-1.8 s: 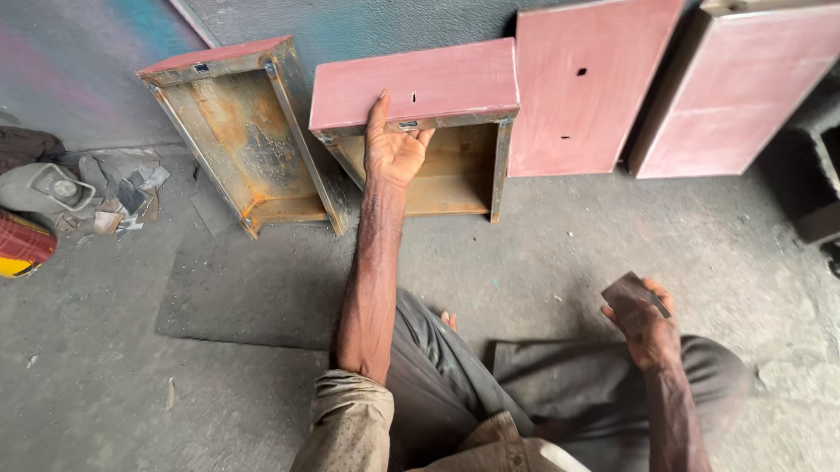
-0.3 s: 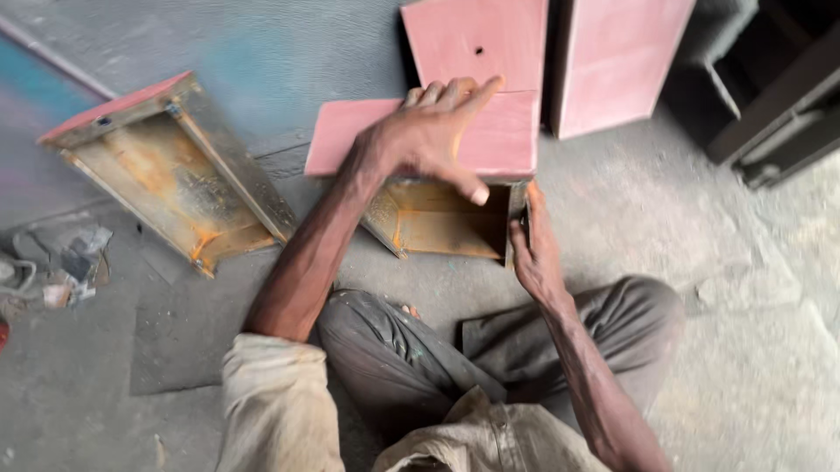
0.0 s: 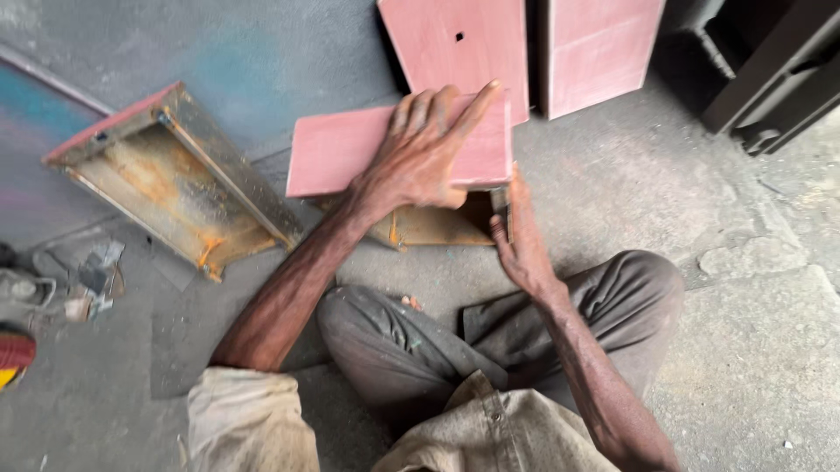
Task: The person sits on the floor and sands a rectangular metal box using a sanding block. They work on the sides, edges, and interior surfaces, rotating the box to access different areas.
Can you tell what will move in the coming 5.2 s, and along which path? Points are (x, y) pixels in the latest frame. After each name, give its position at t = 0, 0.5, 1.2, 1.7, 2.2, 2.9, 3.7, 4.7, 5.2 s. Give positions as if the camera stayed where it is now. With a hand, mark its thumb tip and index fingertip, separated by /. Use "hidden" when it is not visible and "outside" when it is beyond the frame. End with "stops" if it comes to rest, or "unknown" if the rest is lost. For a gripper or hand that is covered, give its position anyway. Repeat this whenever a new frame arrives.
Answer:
metal drawer box with pink front: (409, 173) (421, 180) (388, 194) (391, 190) (395, 187) (386, 188) (408, 184) (420, 187) (421, 185)
sandpaper sanding block: (500, 207) (466, 183) hidden hidden (402, 207) (381, 174) (419, 199) (555, 211) (546, 211)
left hand: (455, 204)/(489, 89) (387, 221)/(358, 112) (383, 228)/(325, 141) (385, 226)/(327, 135) (387, 232)/(329, 143) (392, 230)/(334, 149) (393, 244)/(338, 150) (369, 231)/(299, 141) (367, 228)/(299, 138)
right hand: (493, 221)/(513, 176) (473, 228)/(474, 177) (365, 285)/(359, 207) (361, 223)/(363, 161) (448, 269)/(434, 217) (379, 235)/(381, 177) (455, 239)/(472, 189) (530, 206)/(547, 186) (541, 218)/(555, 192)

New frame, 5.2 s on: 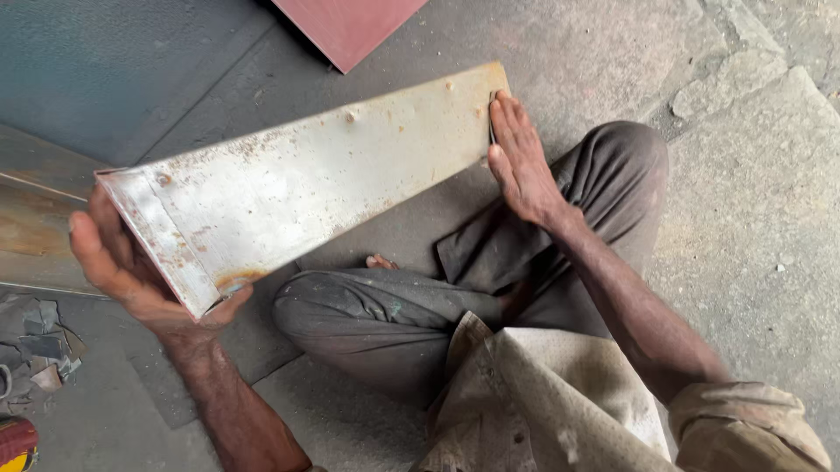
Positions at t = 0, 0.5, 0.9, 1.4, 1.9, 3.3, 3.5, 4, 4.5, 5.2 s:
metal drawer box with pink front: (308, 184) (296, 176) (299, 190) (304, 178) (298, 170) (332, 162) (293, 196) (275, 193) (258, 197) (304, 182)
sandpaper sanding block: (495, 121) (489, 85) hidden hidden hidden (391, 144) (370, 160) (273, 235) hidden hidden
left hand: (267, 267)/(70, 229) (252, 275)/(51, 239) (253, 279)/(56, 237) (278, 260)/(73, 224) (268, 259)/(69, 211) (292, 252)/(107, 199) (307, 250)/(118, 199) (304, 233)/(130, 196) (299, 245)/(104, 196) (286, 267)/(83, 229)
right hand: (491, 136)/(501, 88) (492, 128)/(500, 79) (434, 130)/(455, 71) (379, 245)/(370, 164) (407, 232)/(392, 159) (418, 171)/(416, 101) (451, 131)/(462, 74) (280, 301)/(246, 181) (374, 265)/(358, 163) (452, 89)/(464, 49)

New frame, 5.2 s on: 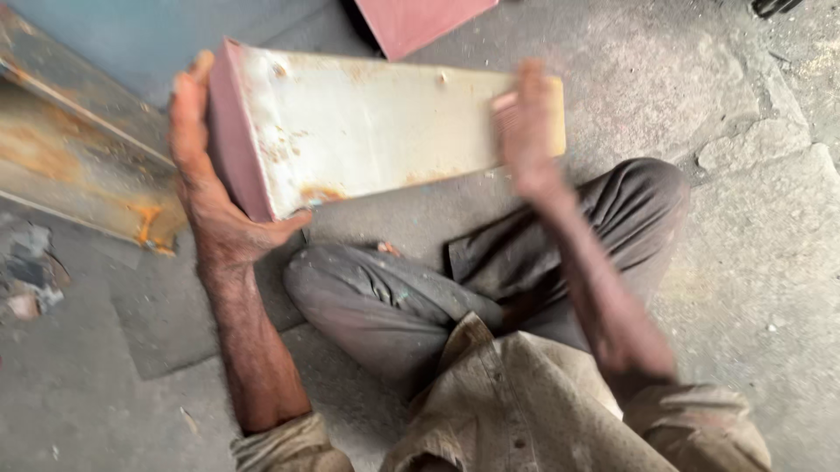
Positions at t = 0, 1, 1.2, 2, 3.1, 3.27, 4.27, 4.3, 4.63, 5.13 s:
metal drawer box with pink front: (378, 126) (384, 113) (389, 117) (350, 118) (335, 129) (345, 112) (332, 144) (327, 140) (341, 140) (347, 132)
sandpaper sanding block: hidden hidden hidden (362, 113) hidden hidden (453, 182) (448, 169) (356, 130) hidden
left hand: (333, 205)/(194, 105) (317, 181)/(183, 66) (325, 191)/(190, 72) (348, 168)/(241, 54) (367, 169)/(220, 59) (364, 172)/(236, 67) (357, 179)/(226, 66) (358, 179)/(226, 64) (371, 187)/(245, 64) (374, 177)/(253, 52)
right hand: (512, 91)/(527, 62) (512, 163)/(526, 113) (532, 119)/(550, 83) (390, 173)/(380, 85) (332, 204)/(328, 80) (342, 218)/(340, 99) (432, 234)/(421, 154) (443, 228)/(435, 148) (368, 204)/(344, 103) (365, 250)/(351, 133)

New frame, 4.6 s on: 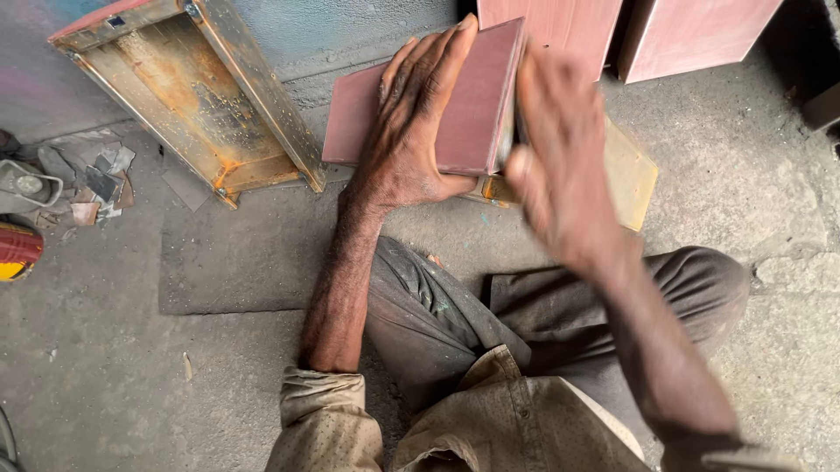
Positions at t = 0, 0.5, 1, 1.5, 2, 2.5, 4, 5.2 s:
metal drawer box with pink front: (486, 125) (492, 120) (515, 124) (515, 115) (569, 134) (602, 146) (460, 185) (458, 220)
sandpaper sanding block: (517, 115) hidden hidden hidden (720, 228) hidden (630, 267) (498, 260)
left hand: (482, 177)/(454, 37) (486, 169)/(461, 30) (473, 185)/(443, 45) (435, 170)/(398, 40) unknown
right hand: (505, 180)/(511, 91) (508, 212)/(521, 114) (571, 175)/(601, 114) (562, 230)/(588, 166) (780, 229)/(757, 201) (656, 231)/(688, 214) (612, 279)/(632, 246) (507, 288)/(505, 246)

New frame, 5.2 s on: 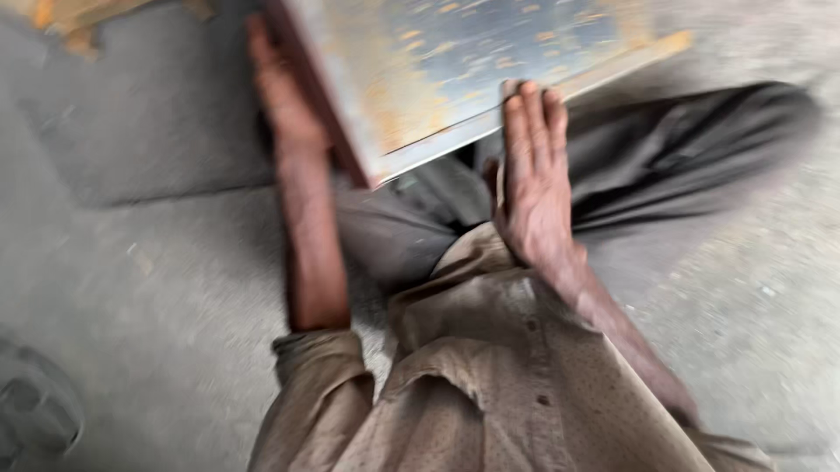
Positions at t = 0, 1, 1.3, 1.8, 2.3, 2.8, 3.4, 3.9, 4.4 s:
metal drawer box with pink front: (453, 59) (450, 52) (431, 38) (423, 38) (501, 51) (511, 41) (510, 41) (515, 7) (506, 7)
sandpaper sanding block: (508, 131) (589, 113) (608, 109) (600, 104) (440, 210) (433, 215) (424, 223) (360, 57) outside
left hand: (255, 39)/(306, 12) (270, 39)/(320, 11) (267, 39)/(313, 18) (266, 43)/(307, 14) (294, 40)/(347, 16) (296, 44)/(342, 14) (312, 36)/(370, 19) (339, 36)/(373, 17) (344, 40)/(385, 25)
right hand: (514, 168)/(522, 114) (588, 123)/(595, 73) (635, 102)/(663, 51) (639, 103)/(645, 49) (477, 211)/(456, 149) (476, 210)/(461, 149) (429, 258)/(415, 185) (372, 122)/(375, 36) (286, 14)/outside

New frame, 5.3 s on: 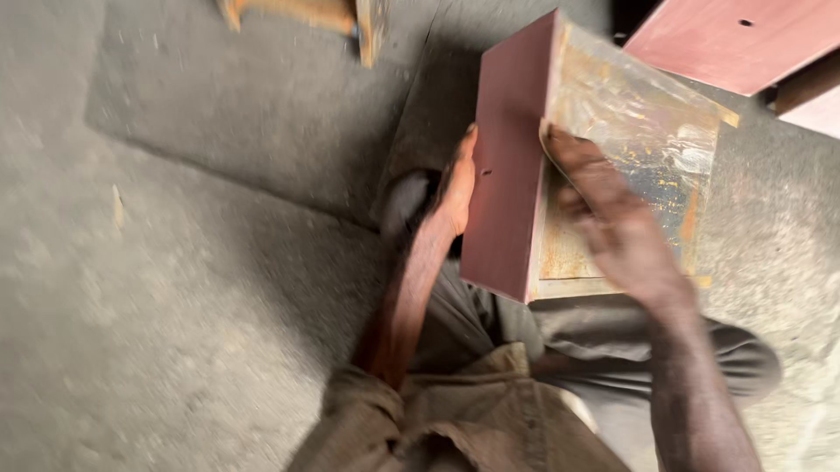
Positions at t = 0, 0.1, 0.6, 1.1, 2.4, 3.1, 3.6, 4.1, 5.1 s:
metal drawer box with pink front: (597, 164) (599, 163) (596, 174) (598, 166) (600, 184) (616, 172) (610, 177) (612, 172) (600, 173)
sandpaper sanding block: (554, 151) (636, 146) (568, 94) (559, 132) (549, 295) (566, 103) (607, 77) (588, 44) (548, 269)
left hand: (470, 128)/(495, 130) (471, 130)/(494, 136) (469, 127)/(484, 130) (462, 126)/(484, 130) (462, 126)/(469, 118) (473, 134)/(492, 138) (476, 133)/(500, 142) (479, 137)/(492, 136) (469, 127)/(476, 121)
right hand: (564, 170)/(560, 108) (602, 154)/(594, 90) (569, 117)/(557, 45) (574, 168)/(551, 114) (566, 298)/(536, 263) (578, 129)/(563, 81) (613, 122)/(607, 65) (575, 87)/(576, 19) (543, 311)/(543, 259)

